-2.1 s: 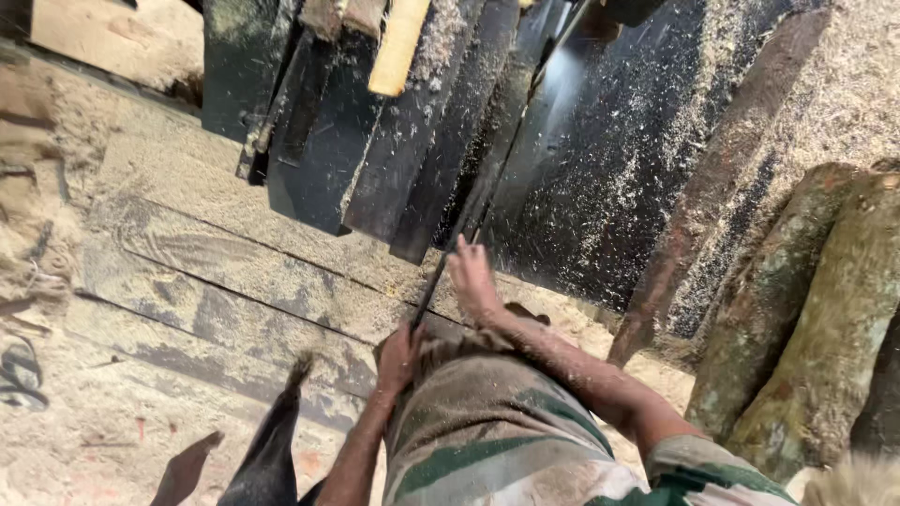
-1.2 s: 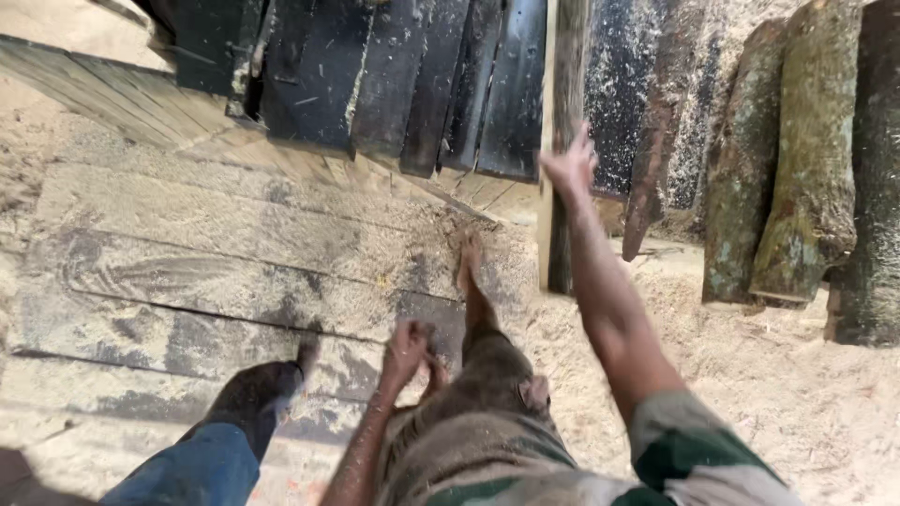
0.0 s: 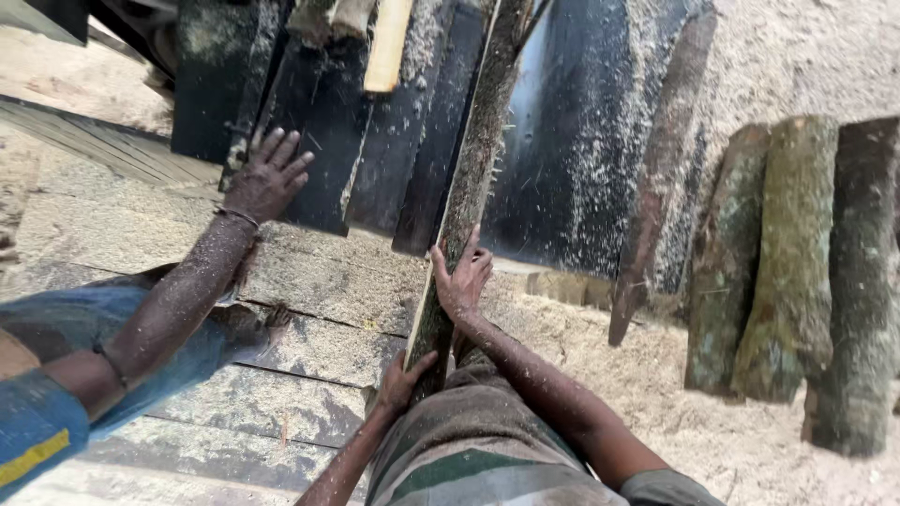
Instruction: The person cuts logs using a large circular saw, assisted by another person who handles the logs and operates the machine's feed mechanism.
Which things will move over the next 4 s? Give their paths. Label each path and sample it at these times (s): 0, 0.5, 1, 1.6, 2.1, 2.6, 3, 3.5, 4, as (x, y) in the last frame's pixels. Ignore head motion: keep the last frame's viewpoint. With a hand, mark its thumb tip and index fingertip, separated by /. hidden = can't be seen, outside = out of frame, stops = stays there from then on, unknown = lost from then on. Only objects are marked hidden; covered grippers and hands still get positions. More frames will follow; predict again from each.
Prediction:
long gray-brown bark slab: (475, 169) (488, 84) (487, 53) hidden hidden hidden hidden hidden hidden
reddish-brown bark slab: (664, 169) (664, 169) (664, 169) (585, 182) (483, 225) (477, 151) (499, 69) (503, 32) outside
left hand: (432, 352)/(419, 347) (479, 244)/(441, 180) (500, 137)/(450, 80) (494, 301)/(476, 294) (441, 397)/(454, 403) (442, 322)/(451, 334) (462, 219)/(456, 245) (486, 231)/(453, 189) (506, 122)/(463, 79)
right hand: (434, 245)/(482, 221) (446, 177)/(494, 170) (595, 172)/(623, 176) (519, 235)/(573, 232) (448, 334)/(488, 300) (453, 246)/(486, 221) (476, 132)/(508, 109) (478, 165)/(501, 143) (505, 173)/(527, 149)

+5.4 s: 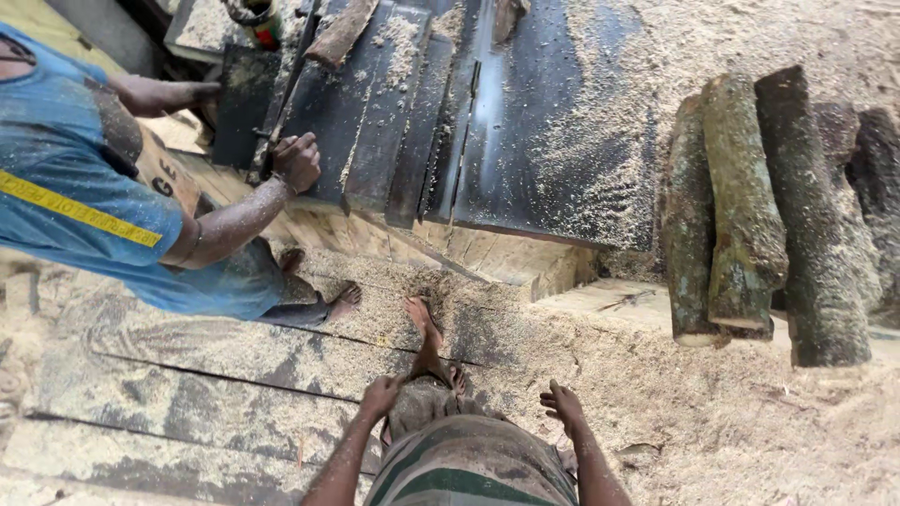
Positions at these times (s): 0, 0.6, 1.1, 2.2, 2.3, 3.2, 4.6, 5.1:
reddish-brown bark slab: (509, 17) (509, 17) (481, 213) (452, 67) (453, 72) outside hidden hidden
mossy yellow-green log: (742, 204) (742, 204) (742, 204) (742, 204) (742, 204) (676, 172) (516, 181) (486, 179)
left hand: (406, 368)/(400, 385) (359, 405)/(338, 425) (424, 372)/(424, 375) (438, 204)/(437, 221) (439, 201)/(435, 212) (448, 218)/(450, 228) (514, 274)/(457, 250) (488, 282)/(483, 274)
right hand: (549, 372)/(546, 380) (526, 372)/(526, 384) (463, 276)/(505, 257) (479, 184)/(489, 166) (503, 221)/(511, 205) (676, 199)/(726, 191) (499, 245)/(508, 238) (465, 236)/(487, 218)

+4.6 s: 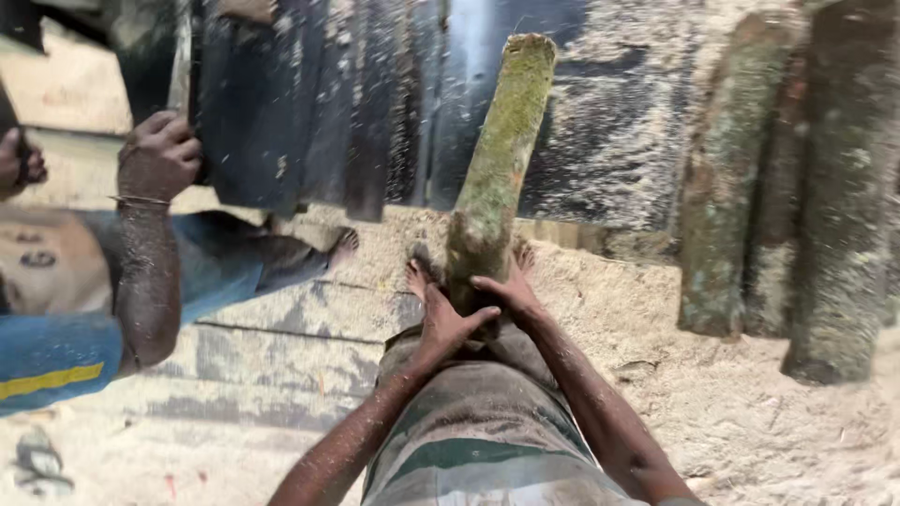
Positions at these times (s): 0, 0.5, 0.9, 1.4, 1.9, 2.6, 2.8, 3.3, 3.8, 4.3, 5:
mossy yellow-green log: (502, 169) (463, 166) (463, 110) (471, 67) (467, 6) outside outside outside outside outside (514, 159)
left hand: (493, 310)/(428, 273) (466, 304)/(462, 285) (464, 263)/(463, 254) (484, 211)/(463, 202) (489, 139)/(437, 140) (487, 95)/(442, 115) (488, 68)/(456, 95) (476, 80)/(445, 78) (425, 182)/(421, 183) (425, 260)/(422, 259) (510, 299)/(480, 246)
right hand: (474, 284)/(490, 248) (432, 274)/(463, 231) (430, 229)/(463, 193) (444, 172)/(481, 138) (449, 96)/(486, 57) (496, 87)/(487, 102) (497, 63)/(489, 79) (512, 9)/(504, 20) outside (604, 139)/(657, 134) (465, 245)/(530, 191)

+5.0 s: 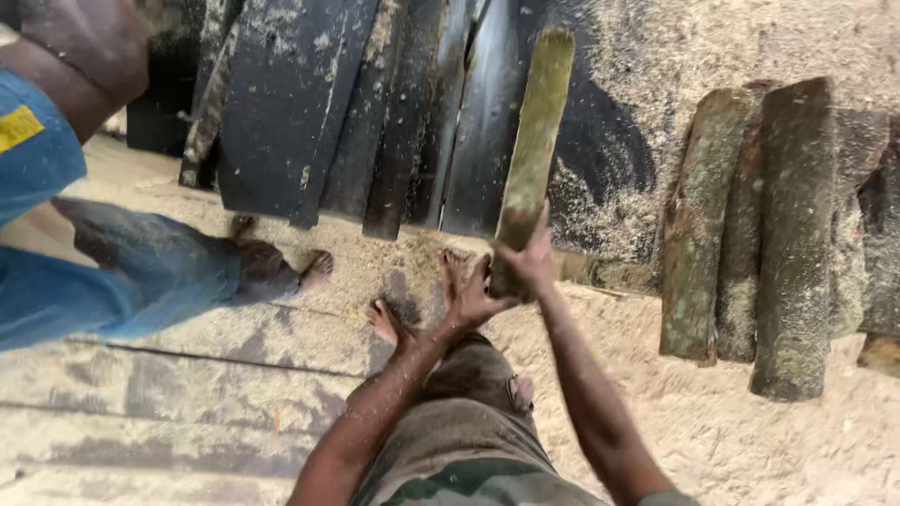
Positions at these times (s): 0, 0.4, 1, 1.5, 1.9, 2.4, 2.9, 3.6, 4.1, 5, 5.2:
mossy yellow-green log: (533, 162) (469, 219) (476, 140) (492, 66) (476, 67) (474, 39) outside outside (480, 148) (432, 94) (428, 90)
left hand: (522, 295)/(492, 243) (459, 342)/(442, 296) (473, 274)/(429, 223) (492, 191)/(443, 144) (474, 201)/(439, 150) (449, 148)/(437, 109) (459, 162)/(425, 124) (426, 298)/(414, 282) (433, 340)/(408, 286) (399, 217)/(395, 183) (401, 217)/(394, 183)
right hand: (485, 238)/(551, 191) (448, 309)/(488, 270) (458, 227)/(495, 199) (469, 151)/(502, 116) (483, 143)/(504, 137) (487, 92)/(500, 90) outside (595, 136)/(604, 128) (440, 220)/(494, 180) (415, 141)/(454, 121) (438, 168)/(452, 161)

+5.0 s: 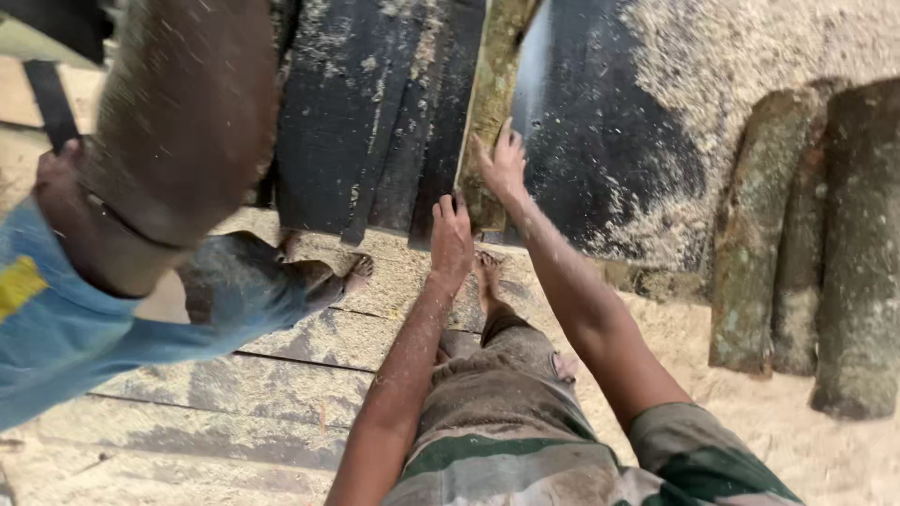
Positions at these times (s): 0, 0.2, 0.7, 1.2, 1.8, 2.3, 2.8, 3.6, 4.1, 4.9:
mossy yellow-green log: (495, 98) (493, 95) (498, 60) (527, 23) (527, 23) (527, 23) hidden hidden hidden hidden
dark brown log: (861, 246) (861, 246) (861, 246) (861, 246) (861, 246) (846, 277) (805, 220) (675, 202) (563, 242) (547, 179)
left hand: (457, 223)/(454, 189) (459, 224)/(455, 190) (478, 137)/(468, 107) (478, 250)/(477, 230) (428, 365)/(414, 349) (594, 323)/(584, 298) (743, 368)/(679, 340) (617, 330)/(594, 308) (533, 413)/(500, 370) (526, 344)/(498, 311)
right hand: (473, 145)/(512, 124) (497, 173)/(508, 164) (522, 117)/(520, 107) (588, 301)/(604, 272) (834, 470)/(770, 433) (870, 439)/(792, 410) (712, 379)/(688, 360) (632, 313)/(646, 286) (523, 380)/(558, 340) (515, 306)/(549, 275)

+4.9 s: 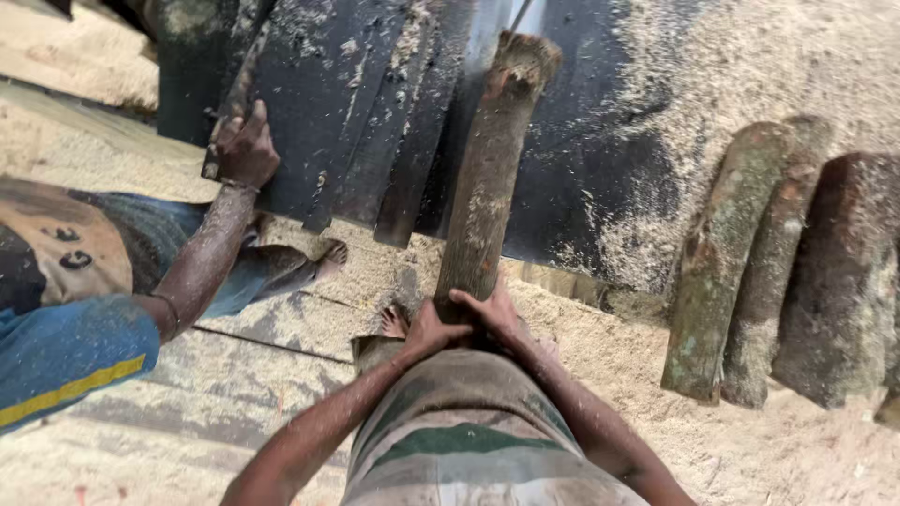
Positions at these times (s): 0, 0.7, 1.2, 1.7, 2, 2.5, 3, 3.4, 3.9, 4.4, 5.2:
dark brown log: (488, 176) (492, 100) (498, 75) (505, 68) (506, 49) (531, 21) outside outside (586, 132) (525, 204) (495, 192)
left hand: (470, 328)/(447, 300) (484, 233)/(439, 213) (504, 172)/(456, 165) (504, 162)/(453, 166) (511, 119)/(459, 128) (469, 205)/(455, 205) (419, 303)/(411, 304) (424, 297)/(413, 293) (440, 323)/(432, 313) (487, 375)/(469, 301) (470, 351)/(437, 292)
right hand: (458, 291)/(493, 266) (467, 189)/(496, 171) (481, 131)/(515, 115) (512, 148)/(513, 147) (521, 107)/(522, 108) (555, 25)/(556, 29) (553, 128)/(585, 99) (629, 203)/(666, 212) (563, 156)/(620, 148) (458, 299)/(520, 281) (468, 273)/(510, 248)

